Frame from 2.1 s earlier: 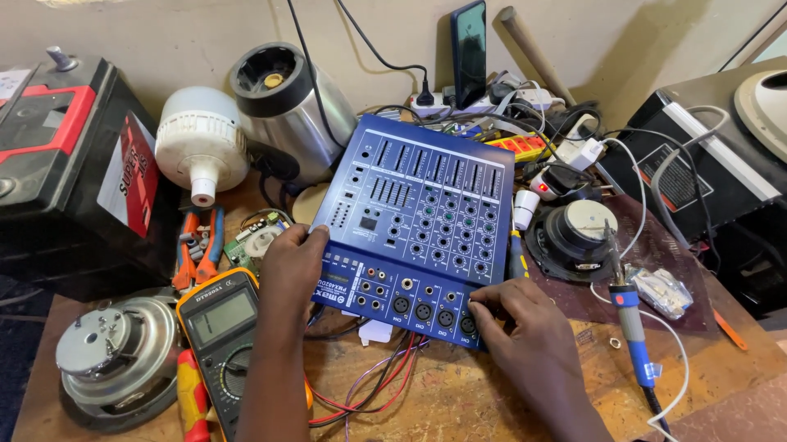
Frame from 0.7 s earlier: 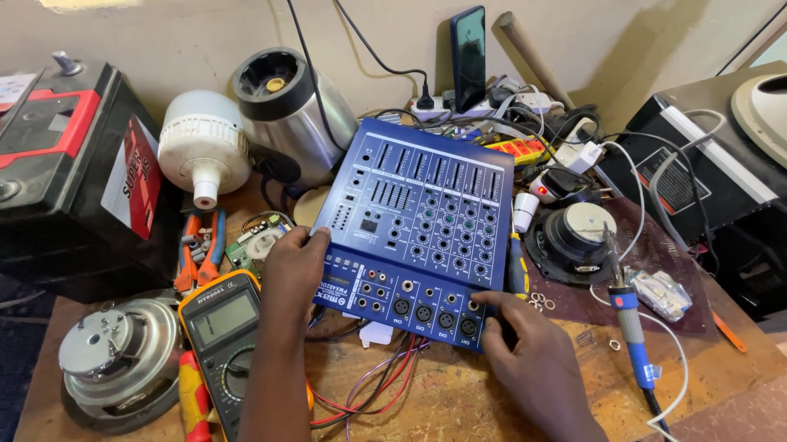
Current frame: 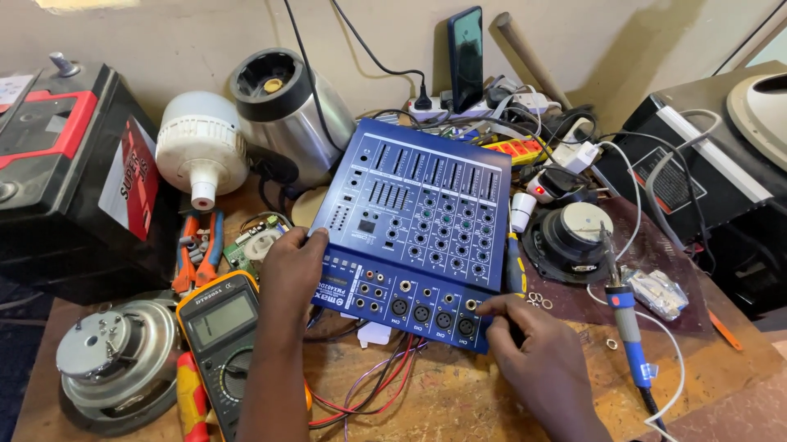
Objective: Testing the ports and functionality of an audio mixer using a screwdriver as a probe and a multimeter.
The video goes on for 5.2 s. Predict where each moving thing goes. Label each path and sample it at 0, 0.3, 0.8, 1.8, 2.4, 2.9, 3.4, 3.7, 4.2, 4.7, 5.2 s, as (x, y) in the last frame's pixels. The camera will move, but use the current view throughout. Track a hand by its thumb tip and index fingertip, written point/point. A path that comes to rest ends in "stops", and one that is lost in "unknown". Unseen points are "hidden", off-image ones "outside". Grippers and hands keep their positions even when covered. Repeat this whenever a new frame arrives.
small silver jack nut: (471, 304) (472, 313) (485, 401) hidden hidden hidden hidden hidden hidden hidden hidden
left hand: (321, 229)/(328, 251) (321, 230)/(329, 250) (321, 231)/(329, 251) (322, 229)/(331, 250) (323, 229)/(333, 249) (323, 229)/(332, 248) (322, 229)/(331, 249) (324, 230)/(331, 249) (320, 231)/(329, 251) (321, 228)/(327, 239) (320, 229)/(324, 231)
right hand: (498, 321)/(477, 316) (493, 327)/(474, 303) (506, 332)/(496, 329) (490, 397)/(475, 384) (492, 392)/(480, 385) (482, 387)/(480, 380) (485, 386)/(482, 387) (491, 391)/(478, 388) (514, 342)/(509, 337) (481, 307)/(477, 318) (481, 303)/(469, 299)

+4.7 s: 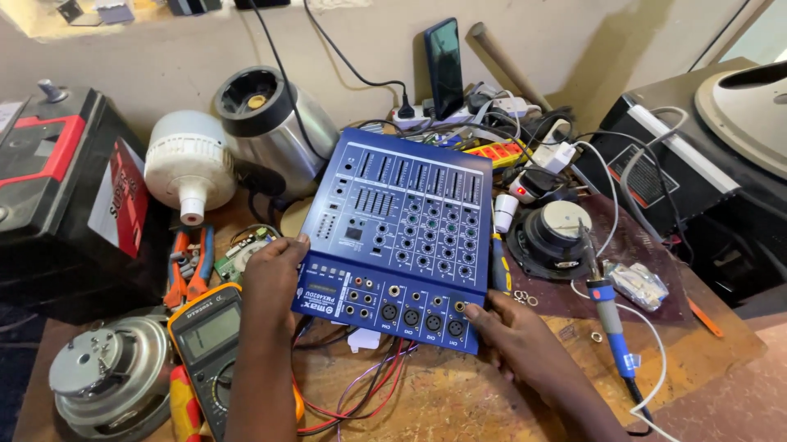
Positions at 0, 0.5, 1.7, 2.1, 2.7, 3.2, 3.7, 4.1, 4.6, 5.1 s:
blue audio mixer panel: (398, 238) (400, 241) (408, 229) (417, 226) (419, 224) (409, 234) stops
left hand: (308, 238)/(315, 248) (306, 239)/(311, 241) (328, 267)/(315, 249) (356, 274)/(352, 278) (423, 316)/(422, 317) (440, 305)/(429, 289) (448, 304)/(447, 299) (446, 307)/(440, 296) (442, 313)/(428, 282) (440, 313)/(438, 297)
right hand: (466, 307)/(463, 318) (466, 303)/(455, 300) (476, 289)/(472, 301) (496, 283)/(487, 297) (502, 274)/(481, 284) (468, 295)/(453, 319) (472, 292)/(451, 312) (535, 281)/(501, 305) (531, 305)/(520, 303) (531, 309)/(525, 301)

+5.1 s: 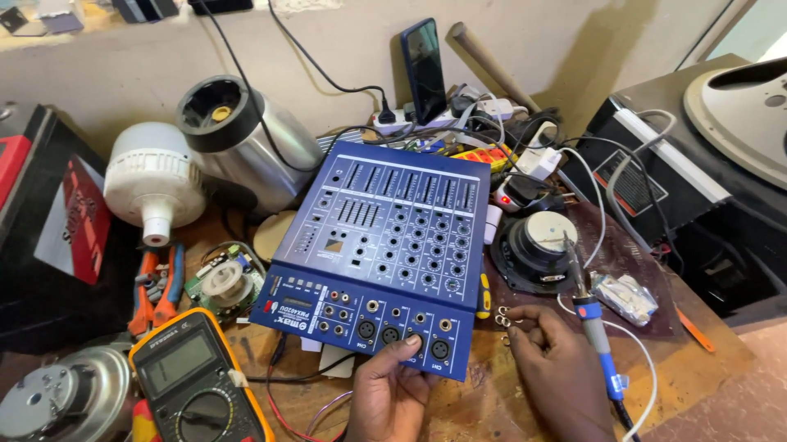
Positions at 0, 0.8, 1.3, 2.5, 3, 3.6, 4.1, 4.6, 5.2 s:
right hand: (512, 331)/(506, 321) (443, 333)/(447, 328) (414, 324)/(412, 313) (486, 325)/(489, 303) (425, 322)/(420, 318) (427, 322)/(418, 314) (432, 322)/(417, 316) (426, 325)/(423, 318) (444, 326)/(425, 319)

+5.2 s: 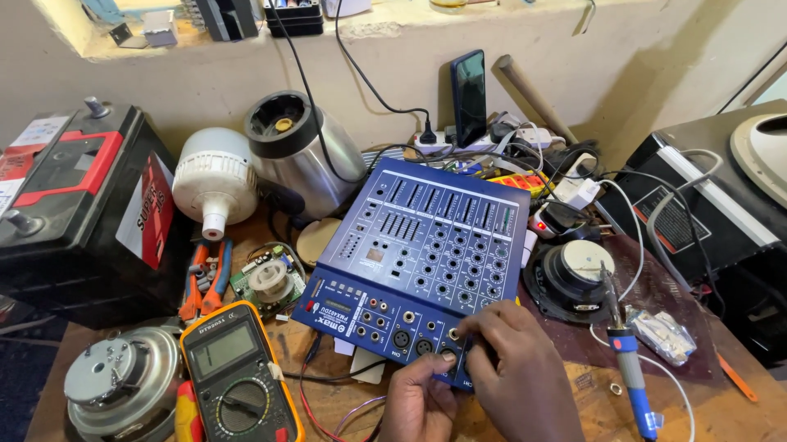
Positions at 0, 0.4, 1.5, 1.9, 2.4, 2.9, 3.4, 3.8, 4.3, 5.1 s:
right hand: (481, 344)/(462, 335) (482, 348)/(465, 343) (483, 354)/(469, 363) (487, 353)/(459, 334) (486, 354)/(464, 346) (484, 352)/(463, 344) (493, 344)/(486, 342) (533, 352)/(520, 341) (557, 355)/(548, 329) (550, 351)/(538, 328)

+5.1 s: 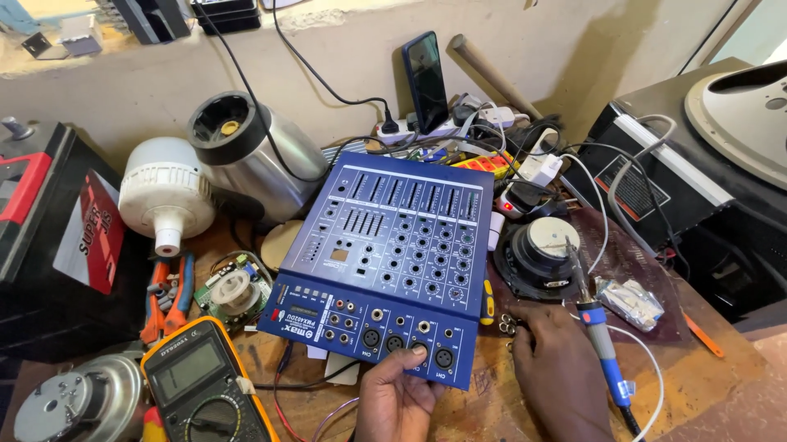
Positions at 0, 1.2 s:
left hand: (422, 349)/(416, 335) (427, 342)/(426, 322)
right hand: (523, 329)/(510, 309) (403, 322)/(396, 311)

